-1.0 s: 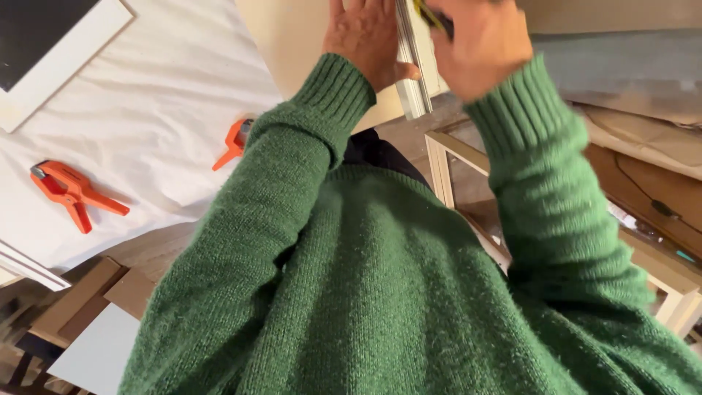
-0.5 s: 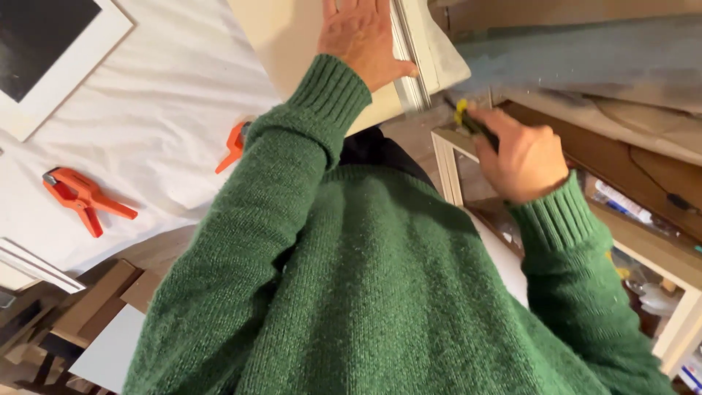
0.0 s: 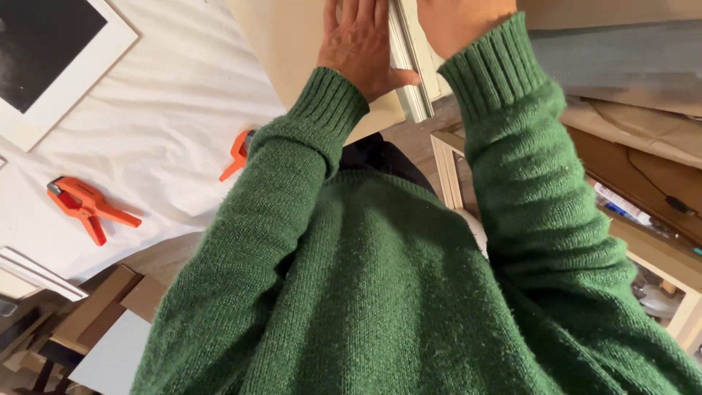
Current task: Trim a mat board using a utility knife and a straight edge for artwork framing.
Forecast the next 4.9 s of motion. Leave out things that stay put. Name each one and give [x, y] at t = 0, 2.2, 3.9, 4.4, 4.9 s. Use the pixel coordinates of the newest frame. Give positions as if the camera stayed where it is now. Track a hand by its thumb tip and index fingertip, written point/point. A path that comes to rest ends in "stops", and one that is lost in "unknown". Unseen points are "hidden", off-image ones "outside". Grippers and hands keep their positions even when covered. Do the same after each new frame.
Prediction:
yellow and black utility knife: hidden [431, 5] [440, 72] [482, 77] [477, 124]
right hand: outside [434, 1]/outside [446, 89]/[440, 59] [479, 96]/[483, 58] outside

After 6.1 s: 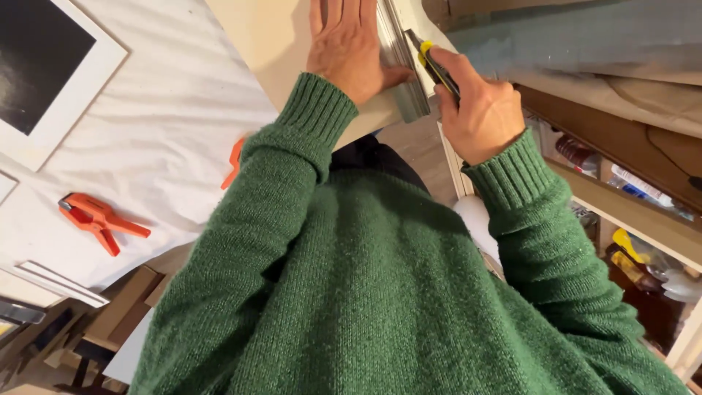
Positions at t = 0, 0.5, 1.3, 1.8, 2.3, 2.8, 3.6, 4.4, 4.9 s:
yellow and black utility knife: [437, 69] [441, 22] [409, 2] [417, 13] [424, 24] [432, 35] hidden [437, 19] [430, 20]
right hand: [440, 88]/[437, 49] [443, 41]/outside [426, 19]/outside outside outside [433, 52]/[429, 14] outside [438, 41]/[430, 2] outside

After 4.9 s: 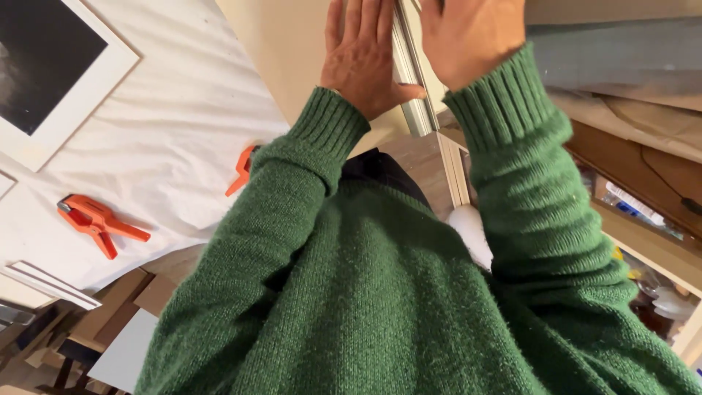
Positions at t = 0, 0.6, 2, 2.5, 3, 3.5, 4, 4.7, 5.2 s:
yellow and black utility knife: [443, 39] [433, 40] outside [471, 13] [437, 34] [493, 27] [480, 100] [169, 139] [143, 178]
metal straight edge: [408, 64] [408, 64] [408, 64] [408, 64] [408, 64] [408, 64] [408, 64] [417, 65] [250, 51]
left hand: [422, 91]/outside [423, 91]/outside [425, 88]/outside [428, 91]/outside [423, 87]/outside [424, 88]/outside [438, 74]/outside [187, 146]/[147, 117] [254, 79]/[227, 21]
right hand: outside [439, 59]/[433, 25] [475, 5]/outside outside [442, 55]/[437, 13] [473, 48]/[487, 41] [471, 113]/[473, 105] [440, 120]/[443, 123] [329, 175]/[334, 169]

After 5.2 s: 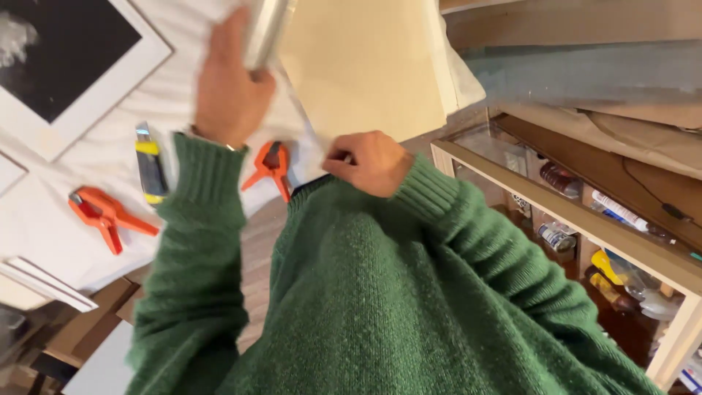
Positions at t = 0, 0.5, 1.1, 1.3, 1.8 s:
metal straight edge: [267, 33] outside outside stops
cream mat board: [364, 64] [364, 64] [330, 31] outside outside
left hand: [261, 68]/[243, 8] outside outside outside [160, 13]/[173, 22]
right hand: [327, 165]/[332, 161] [419, 145]/[418, 145] [430, 122]/[426, 127] [430, 125]/[427, 129] [451, 96]/[451, 89]

